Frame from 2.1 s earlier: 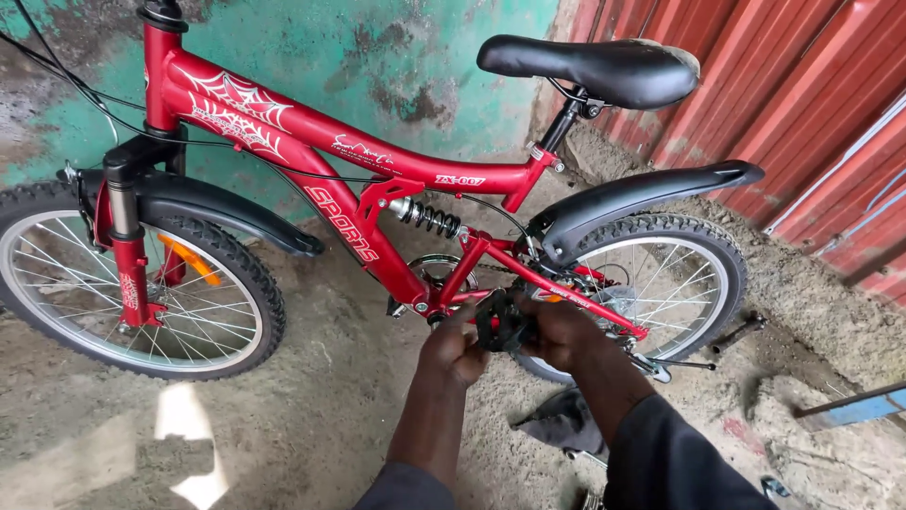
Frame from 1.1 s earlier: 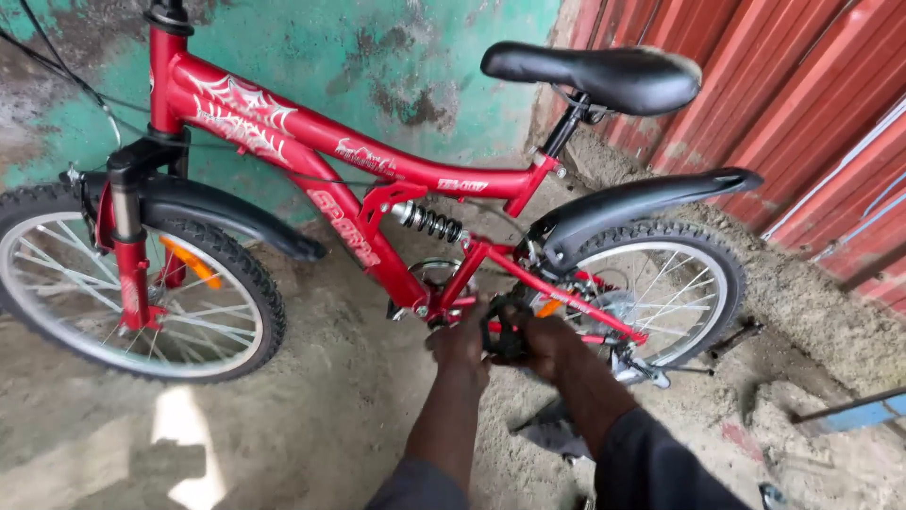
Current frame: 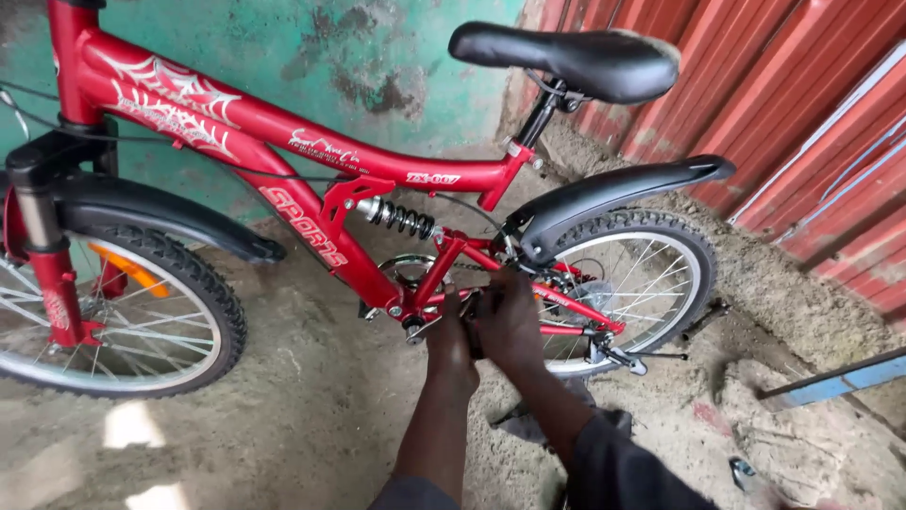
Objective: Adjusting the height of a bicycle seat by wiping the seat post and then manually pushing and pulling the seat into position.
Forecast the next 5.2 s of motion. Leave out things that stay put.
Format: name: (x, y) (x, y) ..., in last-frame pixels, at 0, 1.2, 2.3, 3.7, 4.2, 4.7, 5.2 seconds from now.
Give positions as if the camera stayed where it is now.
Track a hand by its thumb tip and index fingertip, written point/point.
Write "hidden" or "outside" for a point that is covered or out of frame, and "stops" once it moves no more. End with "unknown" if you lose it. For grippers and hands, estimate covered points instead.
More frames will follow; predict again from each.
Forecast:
black bicycle pedal: (474, 323) (487, 323) hidden (507, 340) (495, 326) (501, 326) (521, 347)
left hand: (462, 275)/(466, 300) (469, 317)/(472, 335) (520, 281)/(517, 276) (497, 332)/(502, 355) (458, 340)/(468, 349) (497, 336)/(512, 341) (540, 435)/(543, 446)
right hand: (488, 294)/(491, 280) (506, 312)/(509, 310) (560, 321)/(544, 308) (534, 420)/(531, 419) (533, 371)/(527, 366) (512, 350)/(506, 332) (555, 430)/(549, 420)

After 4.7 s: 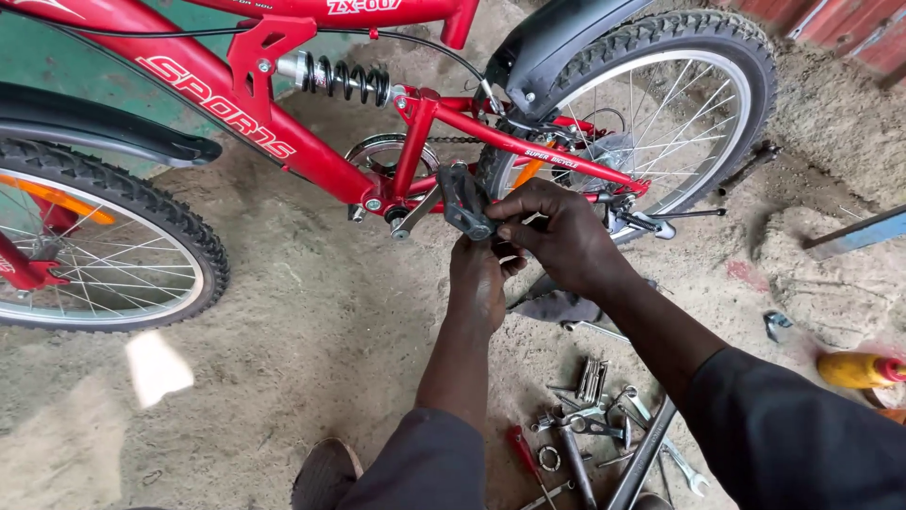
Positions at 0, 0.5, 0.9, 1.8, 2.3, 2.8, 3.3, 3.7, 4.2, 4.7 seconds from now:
black bicycle pedal: (464, 201) (491, 226) (491, 226) (491, 226) (463, 213) (454, 213) (449, 217) (474, 203) stops
small metal wrench: hidden hidden (599, 420) (526, 322) (509, 244) (494, 248) hidden hidden hidden hidden
left hand: (487, 220)/(505, 223) (550, 319)/(554, 329) (603, 456)/(592, 452) (494, 296)/(497, 298) (452, 191)/(461, 201) (450, 191)/(462, 215) (452, 197)/(449, 224) (440, 240)/(474, 258) (475, 165)/(472, 159) (461, 193)/(454, 198)
right hand: (499, 233)/(490, 212) (562, 313)/(555, 304) (614, 439)/(610, 434) (533, 314)/(525, 337) (510, 248)/(505, 272) (496, 241)/(498, 264) (486, 346)/(497, 355) (543, 332)/(553, 330) (444, 163)/(466, 191) (539, 162)/(505, 199)

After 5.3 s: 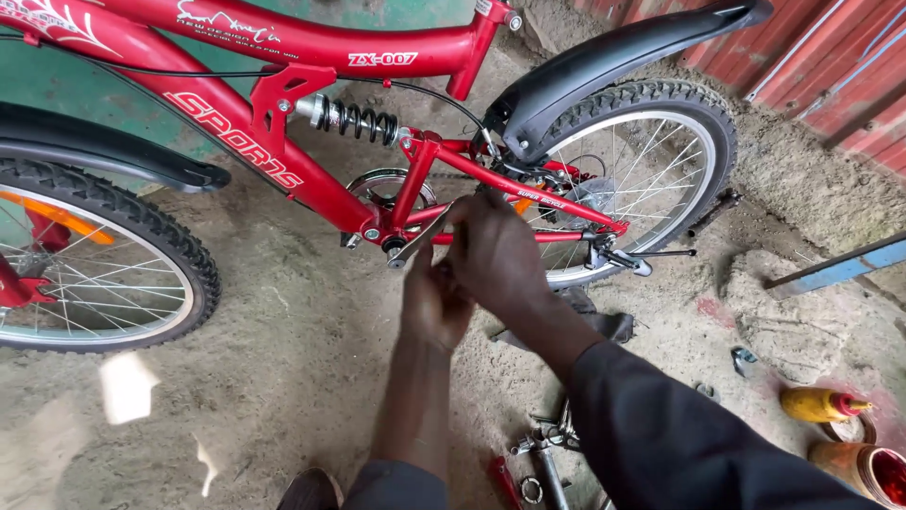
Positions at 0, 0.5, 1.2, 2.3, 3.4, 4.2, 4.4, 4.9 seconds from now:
red bicycle: (311, 149) (311, 149) (311, 149) (311, 149) (312, 159) (311, 190) (309, 191) (292, 186)
black bicycle pedal: (481, 205) (471, 226) (470, 231) (481, 298) stops
left hand: (426, 242)/(463, 243) (454, 228)/(466, 244) (450, 224)/(461, 233) (280, 76)/(256, 44) (378, 173)/(366, 163) (509, 169)/(466, 93) (530, 154)/(485, 91) (494, 135)/(473, 88)
right hand: (459, 237)/(457, 225) (466, 238)/(479, 202) (468, 220)/(484, 222) (317, 137)/(297, 89) outside/(521, 3) (553, 224)/(534, 237) (531, 220)/(522, 230) (532, 219)/(517, 225)

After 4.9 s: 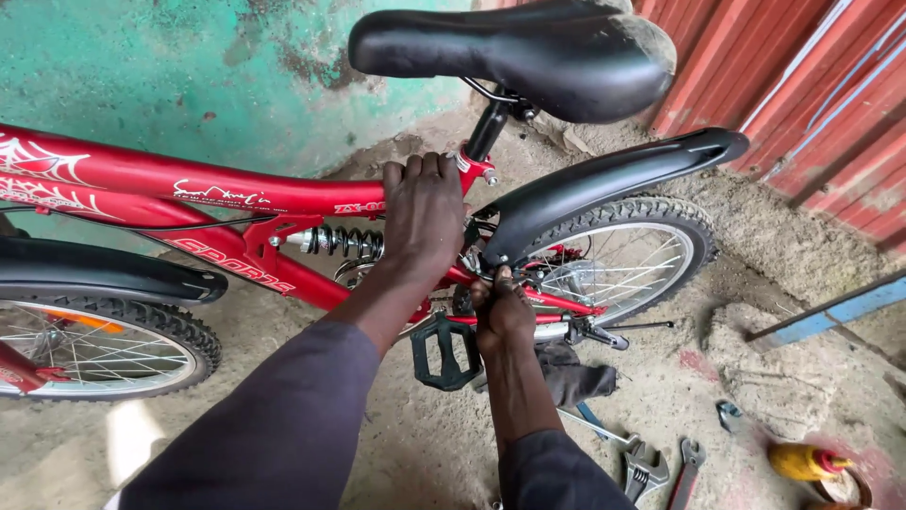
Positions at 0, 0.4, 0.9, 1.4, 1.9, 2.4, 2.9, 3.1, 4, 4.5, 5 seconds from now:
red bicycle: (297, 248) (302, 248) (304, 247) (305, 235) (286, 240) (293, 238) (289, 236) (281, 233) (299, 227) (304, 206) (301, 200)
black bicycle seat: (538, 54) (538, 54) (538, 54) (538, 54) (537, 35) (540, 42) (543, 38) (542, 34) hidden hidden hidden
left hand: (465, 208)/(446, 172) (461, 210)/(445, 174) (450, 205)/(450, 162) (457, 209)/(457, 158) (397, 31)/outside (400, 27)/outside (403, 25)/outside (400, 29)/outside (462, 180)/(449, 147) (460, 175)/(444, 124) (477, 110)/(462, 119)
right hand: (508, 275)/(495, 280) (508, 278)/(498, 288) (507, 274)/(508, 295) (554, 153)/(581, 135) (609, 65)/(620, 52) (607, 73)/(623, 53) (610, 72)/(633, 49) (610, 71)/(629, 49) (639, 134)/(621, 147) (560, 177)/(551, 190) (503, 187)/(497, 203)

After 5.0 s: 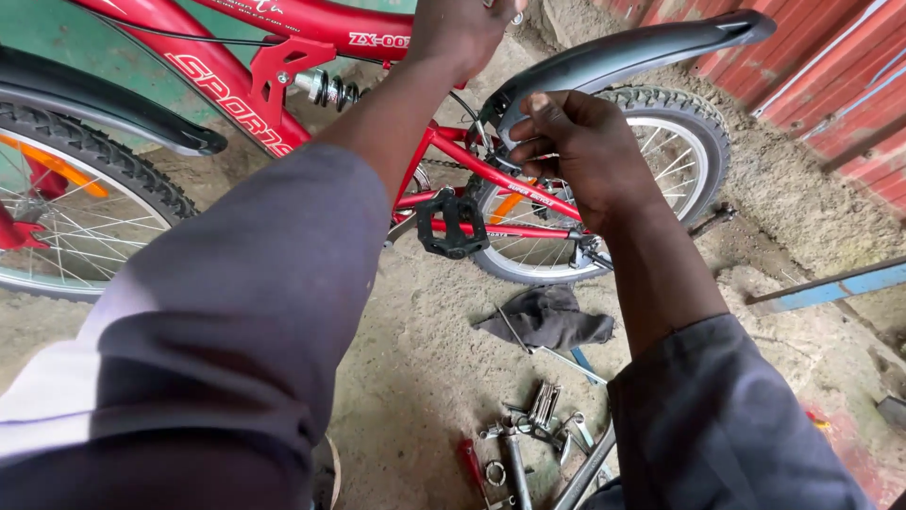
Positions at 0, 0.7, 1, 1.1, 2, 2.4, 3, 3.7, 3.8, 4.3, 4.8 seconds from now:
red bicycle: (290, 99) (296, 102) (295, 105) (294, 101) (305, 112) (305, 112) (305, 112) (305, 112) (305, 112) (305, 112) (297, 98)
left hand: (510, 3)/(489, 15) outside/(504, 39) (494, 28)/(487, 40) (494, 24)/(488, 32) (457, 144)/(453, 67) (317, 224)/(317, 213) (237, 150)/(237, 163) (344, 209)/(345, 201) (346, 177)/(343, 167) (384, 191)/(383, 168) outside

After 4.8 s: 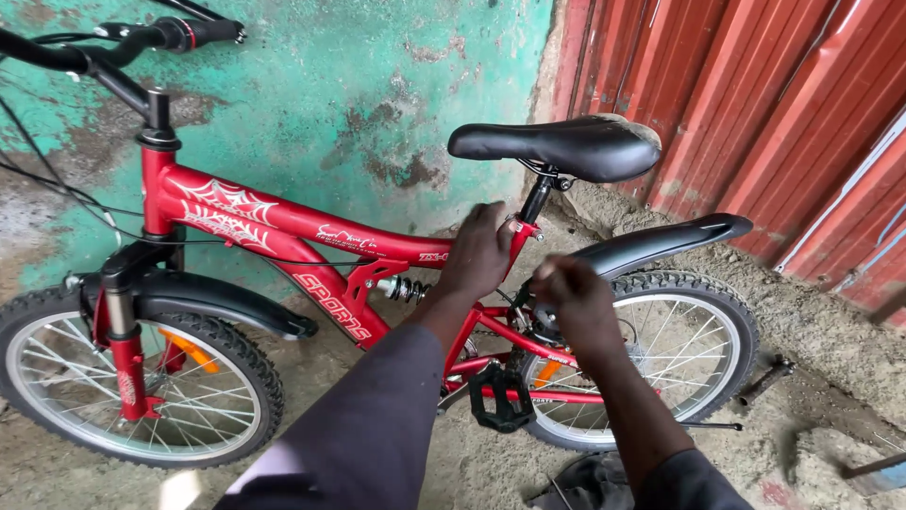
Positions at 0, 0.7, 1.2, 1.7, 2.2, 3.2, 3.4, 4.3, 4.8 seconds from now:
red bicycle: (375, 297) (377, 271) stops
left hand: (507, 221)/(504, 214) (517, 194)/(511, 213) (529, 201)/(511, 218) (522, 196)/(523, 214) (522, 203)/(527, 213) (503, 185)/(512, 198) (513, 200)/(517, 214) (549, 233)/(517, 205) (549, 235)/(525, 196)
right hand: (548, 268)/(546, 266) (584, 123)/(551, 153) (575, 117)/(563, 148) (567, 114)/(558, 141) (569, 110)/(559, 141) (515, 238)/(529, 223) (542, 249)/(544, 232) (534, 195)/(521, 200) (531, 176)/(521, 174)

